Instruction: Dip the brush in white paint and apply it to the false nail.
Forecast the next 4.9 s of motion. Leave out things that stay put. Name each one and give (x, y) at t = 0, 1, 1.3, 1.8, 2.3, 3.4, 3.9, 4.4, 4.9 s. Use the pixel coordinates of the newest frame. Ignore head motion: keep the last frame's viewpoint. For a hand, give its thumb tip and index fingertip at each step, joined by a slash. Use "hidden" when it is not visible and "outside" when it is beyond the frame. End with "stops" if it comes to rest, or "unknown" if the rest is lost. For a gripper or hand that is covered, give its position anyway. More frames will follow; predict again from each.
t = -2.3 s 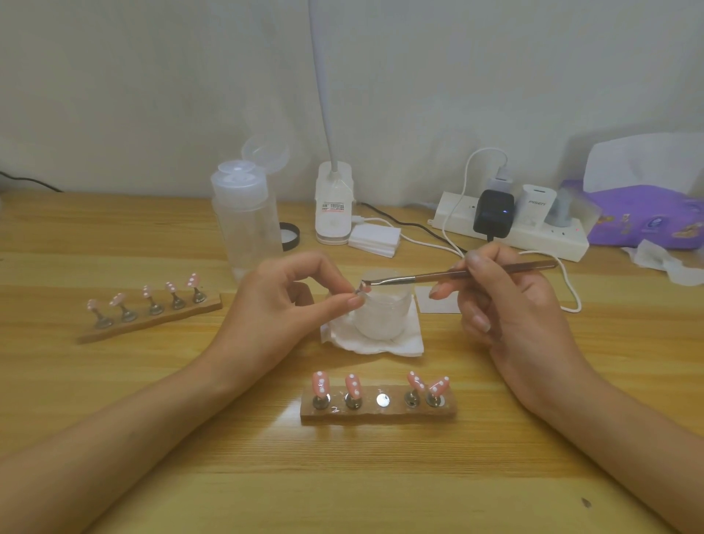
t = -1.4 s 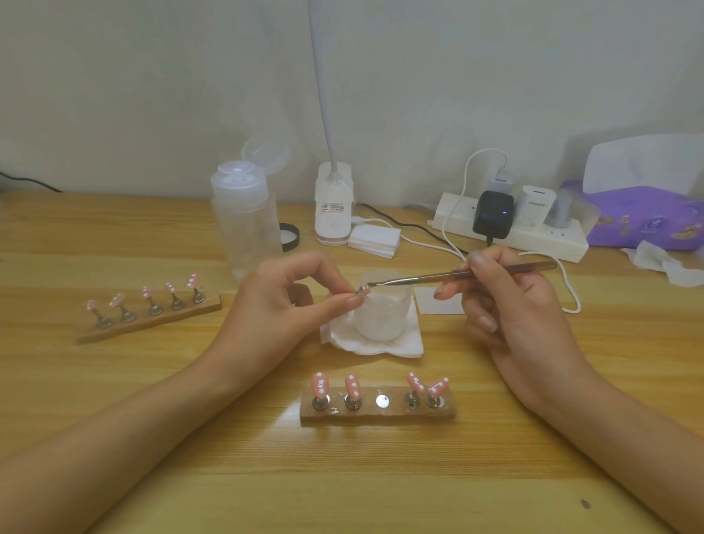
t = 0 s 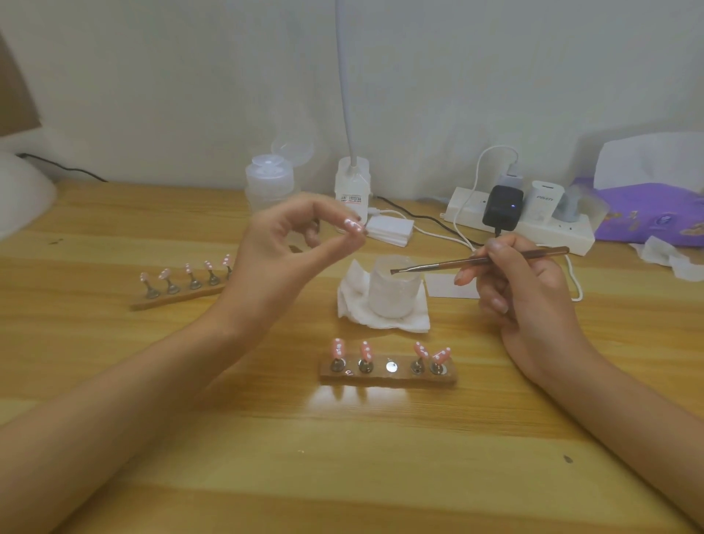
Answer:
brown-handled nail brush: (481, 260) (480, 263) (485, 259) (485, 261) (493, 256) (447, 250) (477, 255) (465, 250) (462, 254)
pink dotted false nail on metal stand: (353, 228) (392, 351) stops
pink dotted false nail on metal stand: (419, 356) (419, 356) (419, 356) (427, 359) (399, 260) (361, 246) (373, 260) (376, 268) (376, 269)
left hand: (365, 237)/(358, 234) (404, 360)/(403, 353) (417, 368)/(419, 348) (435, 363)/(427, 358) (410, 267)/(401, 268) (363, 252)/(369, 249) (366, 266)/(364, 265) (369, 272)/(367, 272) (369, 272)/(367, 272)
right hand: (487, 240)/(484, 258) (487, 240)/(483, 258) (492, 240)/(487, 257) (493, 239)/(486, 256) (503, 233)/(497, 252) (431, 235)/(431, 260) (487, 235)/(478, 252) (483, 227)/(468, 248) (476, 232)/(467, 254)

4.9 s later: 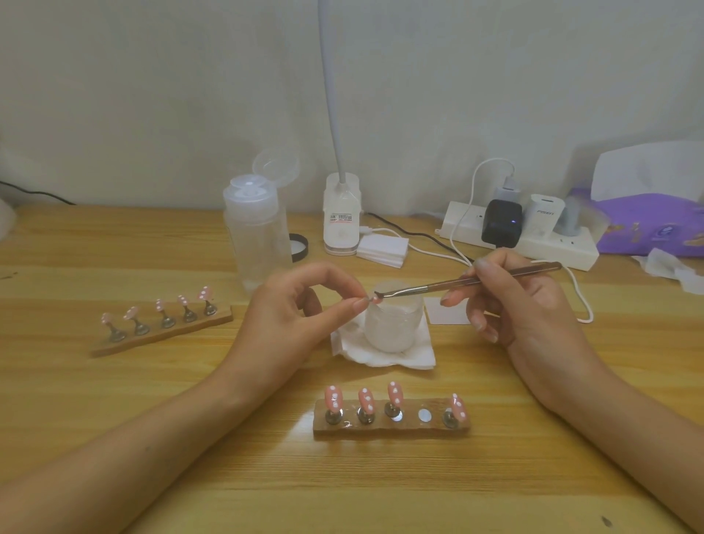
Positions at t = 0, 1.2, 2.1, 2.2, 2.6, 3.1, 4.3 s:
brown-handled nail brush: (469, 281) (477, 278) (476, 269) (464, 275) (456, 278) (481, 277) (470, 278)
right hand: (484, 257)/(473, 280) (485, 247)/(486, 276) (466, 245)/(471, 274) (445, 257)/(453, 284) (444, 257)/(447, 284) (495, 250)/(483, 271) (488, 249)/(477, 275)

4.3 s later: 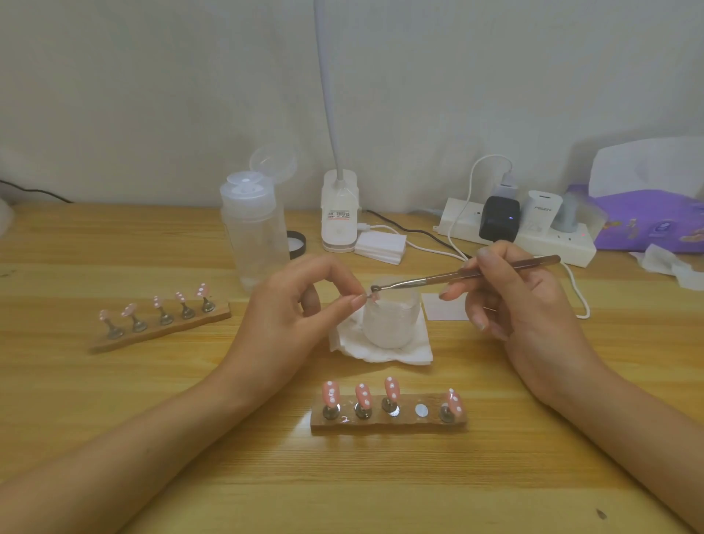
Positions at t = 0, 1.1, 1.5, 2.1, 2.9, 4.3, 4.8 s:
brown-handled nail brush: (466, 274) (467, 275) (469, 276) (520, 258) (485, 268) (466, 277) (469, 281)
right hand: (485, 245)/(474, 271) (481, 246)/(473, 272) (480, 249)/(474, 274) (524, 238)/(523, 254) (497, 245)/(491, 265) (483, 247)/(484, 275) (479, 254)/(483, 279)

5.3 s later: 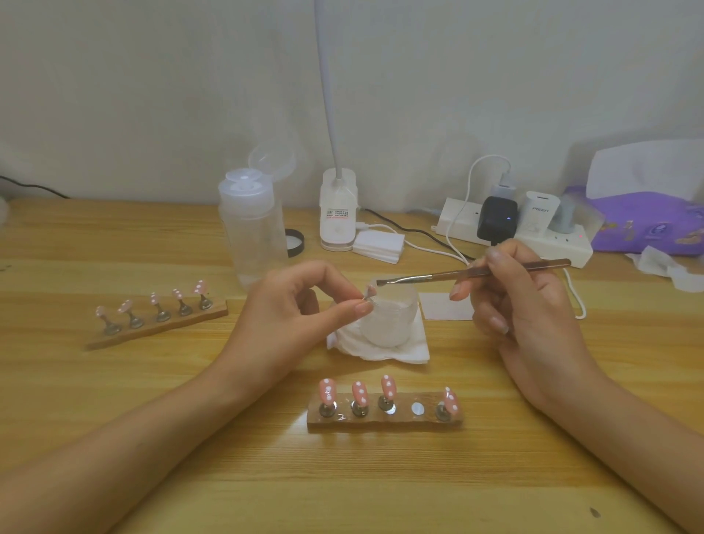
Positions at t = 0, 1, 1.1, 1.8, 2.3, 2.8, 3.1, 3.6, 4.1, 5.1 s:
brown-handled nail brush: (474, 272) (467, 277) (467, 281) (467, 278) (466, 274) (465, 277) (470, 274) (467, 279) (471, 277) (519, 260)
right hand: (484, 247)/(485, 273) (477, 252)/(479, 278) (476, 255)/(477, 280) (474, 251)/(476, 276) (483, 247)/(480, 274) (478, 247)/(480, 274) (482, 244)/(482, 274) (475, 252)/(476, 276) (482, 250)/(482, 275) (524, 234)/(526, 258)

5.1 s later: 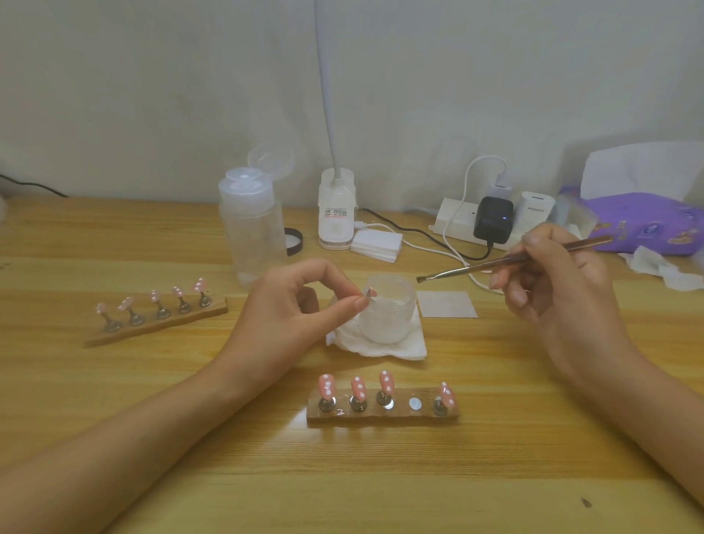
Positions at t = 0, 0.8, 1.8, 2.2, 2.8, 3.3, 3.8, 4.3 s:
brown-handled nail brush: (515, 259) (526, 276) (514, 270) (516, 269) (517, 266) (518, 244) (450, 256) (444, 274)
pink dotted false nail on metal stand: (370, 293) (369, 297) (428, 399) (420, 388) (419, 391) stops
pink dotted false nail on metal stand: (444, 399) (444, 399) (444, 399) (444, 399) (461, 415) (346, 249) (350, 256) (352, 267)
left hand: (365, 301)/(354, 307) (365, 305)/(354, 307) (442, 409)/(435, 406) (449, 402)/(432, 384) (453, 392)/(450, 405) (357, 257)/(355, 258) (354, 264)/(358, 258) (356, 276)/(359, 270)
right hand: (519, 233)/(521, 256) (526, 266)/(527, 275) (530, 254)/(525, 266) (530, 253)/(523, 265) (529, 249)/(530, 264) (546, 204)/(534, 236) (442, 224)/(457, 256) (436, 244)/(442, 273)

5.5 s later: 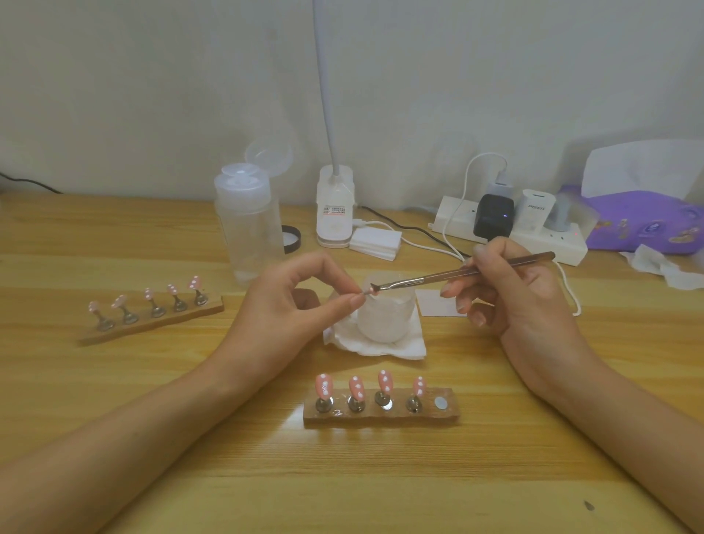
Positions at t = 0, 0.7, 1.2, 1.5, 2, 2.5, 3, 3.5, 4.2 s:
brown-handled nail brush: (464, 272) (469, 254) (445, 264) (460, 262) (463, 268) stops
right hand: (477, 241)/(475, 271) (463, 224)/(472, 253) (432, 242)/(443, 268) (468, 231)/(470, 258) (486, 241)/(471, 264) (478, 241)/(473, 269) (488, 238)/(474, 265) (478, 241)/(473, 269) (480, 241)/(471, 268)

